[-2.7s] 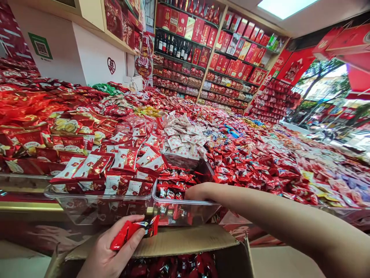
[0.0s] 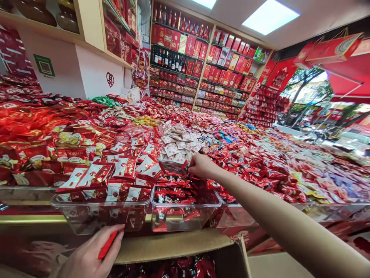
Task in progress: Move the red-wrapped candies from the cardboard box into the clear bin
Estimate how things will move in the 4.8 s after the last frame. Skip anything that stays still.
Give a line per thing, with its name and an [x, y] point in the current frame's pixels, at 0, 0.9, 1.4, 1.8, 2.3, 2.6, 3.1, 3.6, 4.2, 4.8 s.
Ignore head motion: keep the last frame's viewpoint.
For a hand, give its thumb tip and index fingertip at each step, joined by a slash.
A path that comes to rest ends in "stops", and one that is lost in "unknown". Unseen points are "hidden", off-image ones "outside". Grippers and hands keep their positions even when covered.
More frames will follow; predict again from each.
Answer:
bunch of red-wrapped candies: [108, 245] [109, 245] [110, 244] [111, 242] [113, 243] [113, 243] [113, 243] [113, 243] [143, 191] [175, 173]
left hand: [122, 239]/[121, 228] [120, 237]/[122, 227] [121, 238]/[123, 227] [120, 236]/[123, 226] [120, 236]/[124, 226] [121, 236]/[124, 227] [121, 236]/[124, 226] [122, 235]/[124, 226] [144, 198]/[142, 179] [179, 179]/[176, 179]
right hand: [191, 171]/[192, 172] [191, 177]/[187, 176] [191, 192]/[188, 188] [190, 187]/[188, 185] [180, 206]/[176, 207] [175, 205]/[177, 203] [172, 204]/[169, 204] [168, 216]/[168, 210] [165, 227]/[161, 223] [169, 226]/[165, 226]

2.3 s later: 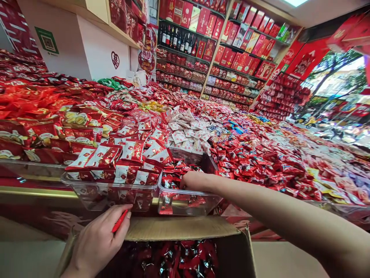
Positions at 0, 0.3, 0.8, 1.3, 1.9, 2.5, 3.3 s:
bunch of red-wrapped candies: [120, 221] [120, 221] [120, 221] [120, 220] [151, 174] [183, 160] [188, 149]
left hand: [127, 215]/[130, 206] [128, 215]/[130, 207] [128, 215]/[131, 206] [129, 214]/[131, 206] [152, 182]/[149, 163] [186, 166]/[183, 166] [189, 154]/[185, 153]
right hand: [186, 192]/[181, 192] [180, 191]/[182, 189] [178, 190]/[174, 189] [173, 200]/[173, 195] [171, 211]/[167, 206] [175, 210]/[171, 210] [180, 207]/[177, 206]

